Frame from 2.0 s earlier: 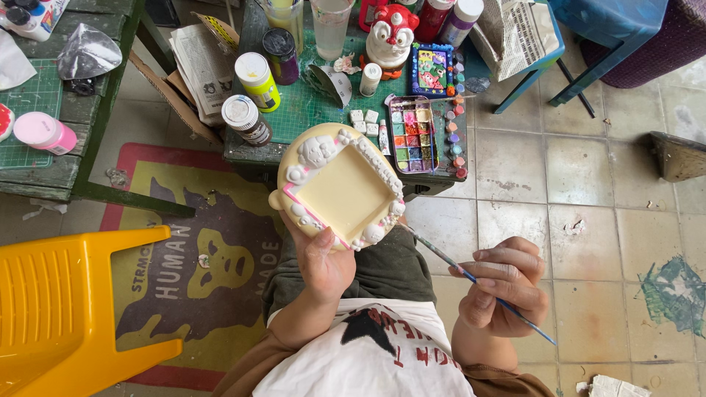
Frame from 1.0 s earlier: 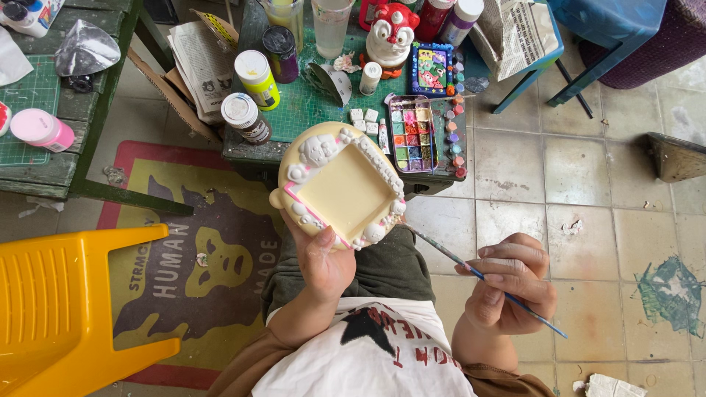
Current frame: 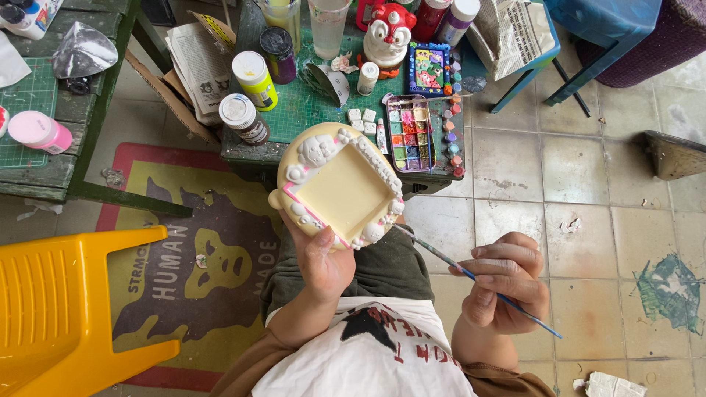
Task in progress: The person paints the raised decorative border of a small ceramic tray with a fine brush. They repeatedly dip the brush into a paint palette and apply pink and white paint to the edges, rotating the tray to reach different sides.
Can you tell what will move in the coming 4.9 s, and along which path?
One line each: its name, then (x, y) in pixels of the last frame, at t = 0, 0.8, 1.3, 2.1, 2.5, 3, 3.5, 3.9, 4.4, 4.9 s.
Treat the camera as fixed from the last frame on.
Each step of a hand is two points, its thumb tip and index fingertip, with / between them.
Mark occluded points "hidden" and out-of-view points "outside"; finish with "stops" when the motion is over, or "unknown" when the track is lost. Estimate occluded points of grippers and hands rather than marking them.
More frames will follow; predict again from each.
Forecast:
fine blue-handled paintbrush: (478, 280) (478, 277) (485, 277) (482, 277) (476, 275) (471, 277) (460, 277) (476, 271) stops
left hand: (328, 233)/(291, 177) (326, 235)/(289, 180) (328, 233)/(290, 178) (323, 229)/(293, 172) (319, 222)/(296, 168) (319, 220)/(298, 168) (316, 213)/(301, 163) (316, 210)/(304, 164) stops
right hand: (486, 281)/(488, 276) (486, 279)/(491, 271) (494, 280)/(497, 272) (494, 278)/(497, 272) (488, 281)/(490, 275) (483, 283)/(485, 275) (468, 281)/(475, 274) (485, 278)/(490, 268) (477, 272)/(481, 267) (477, 268)/(481, 266)

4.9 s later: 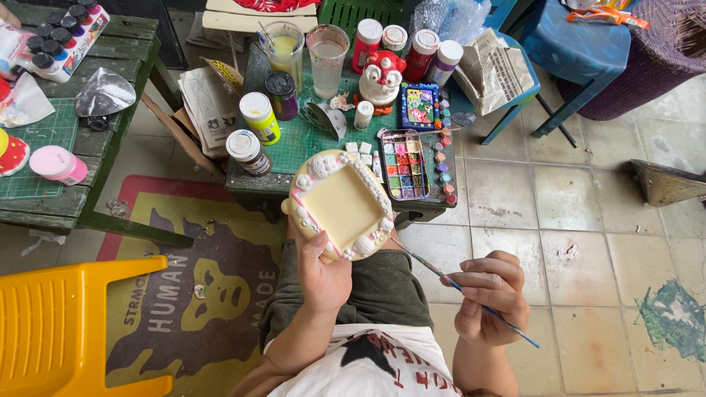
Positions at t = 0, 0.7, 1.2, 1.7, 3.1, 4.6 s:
right hand: (469, 291)/(472, 289) (474, 291)/(479, 286) (468, 290)/(474, 288) (462, 291)/(468, 291) (472, 291)/(477, 287) (460, 279)/(465, 279)

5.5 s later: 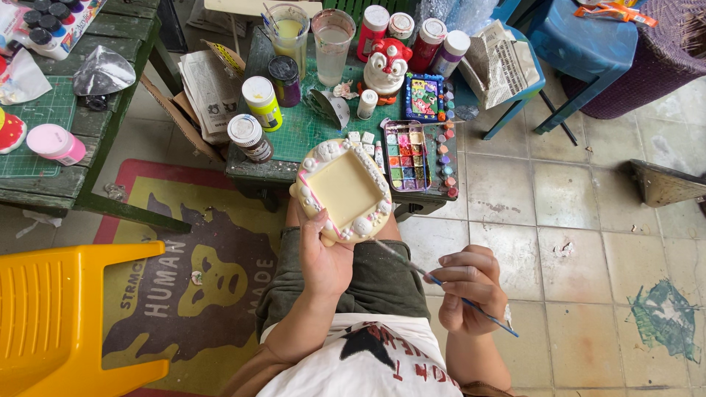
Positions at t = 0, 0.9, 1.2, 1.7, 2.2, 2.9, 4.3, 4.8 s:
fine blue-handled paintbrush: (445, 287) (447, 278) (446, 275) (465, 256) (440, 268) (477, 195) (431, 155) (431, 152)
left hand: (320, 216)/(312, 179) (320, 215)/(310, 181) (319, 213)/(307, 178) (318, 205)/(325, 181) (320, 198)/(341, 181) (307, 189)/(323, 183) (312, 198)/(319, 172) (314, 197)/(320, 170)
right hand: (447, 286)/(451, 284) (446, 271)/(450, 273) (446, 269)/(451, 271) (475, 256)/(480, 256) (438, 265)/(443, 267) (491, 204)/(487, 199) (432, 155)/(433, 153) (431, 151)/(432, 150)

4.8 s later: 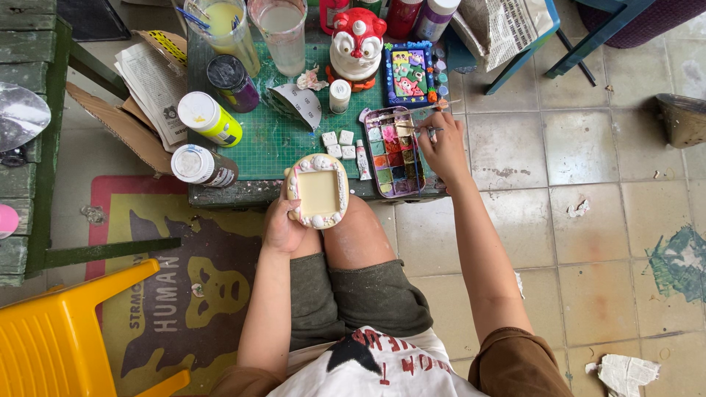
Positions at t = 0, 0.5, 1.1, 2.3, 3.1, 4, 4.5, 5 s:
cream ceramic tray with raised white border: (318, 192) (321, 188) (327, 212) (354, 239) stops
fine blue-handled paintbrush: (424, 128) (427, 128) (470, 151) (423, 296) (411, 303) stops
left hand: (296, 202)/(300, 165) (299, 196)/(300, 159) (295, 235)/(296, 181) (340, 275)/(319, 225) (342, 278)/(320, 227) stops
right hand: (423, 127)/(425, 125) (424, 122)/(428, 121) (481, 158)/(481, 151) (437, 310)/(447, 299) (419, 311)/(436, 304) (421, 310)/(435, 304) (423, 311)/(439, 307) (425, 313)/(441, 308)

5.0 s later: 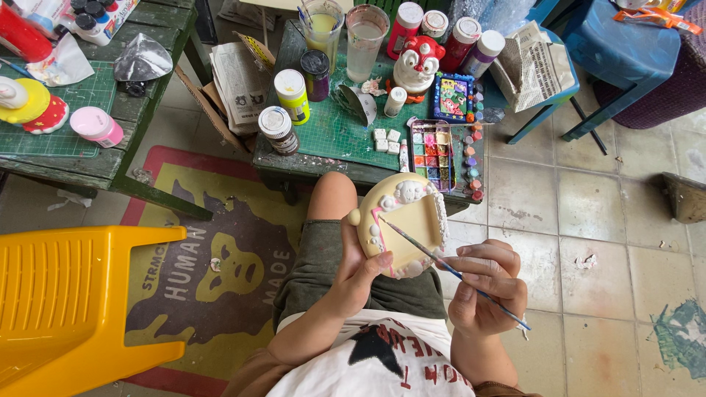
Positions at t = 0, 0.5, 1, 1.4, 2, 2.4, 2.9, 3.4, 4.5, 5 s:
right hand: (464, 276)/(477, 277) (456, 277)/(471, 276) (462, 277)/(477, 276) (467, 276)/(480, 275) (472, 272)/(484, 275) (470, 277)/(484, 278) (470, 275)/(482, 276) (471, 270)/(482, 273) (458, 276)/(472, 279) (456, 262)/(466, 269)

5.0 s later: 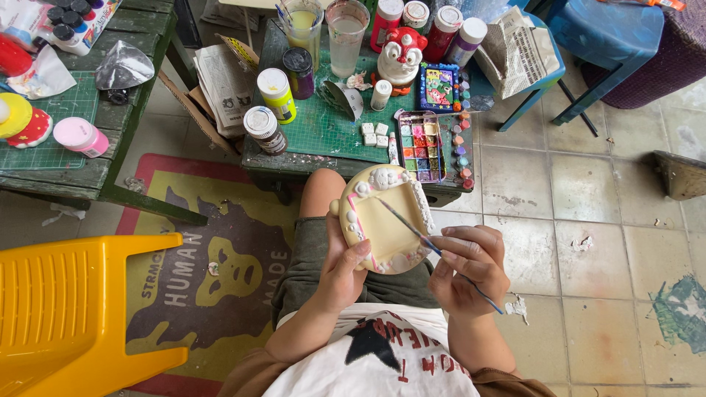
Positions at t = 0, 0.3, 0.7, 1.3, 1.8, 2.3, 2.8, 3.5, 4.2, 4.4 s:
fine blue-handled paintbrush: (439, 254) (441, 253) (443, 250) (462, 246) (457, 246) (448, 247) (459, 248) stops
right hand: (443, 249)/(453, 255) (445, 252)/(456, 257) (450, 248)/(459, 253) (471, 249)/(478, 250) (464, 245)/(469, 249) (453, 245)/(459, 248) (467, 247)/(474, 250) (467, 242)/(471, 242) (455, 245)/(456, 244) (461, 246)/(458, 245)

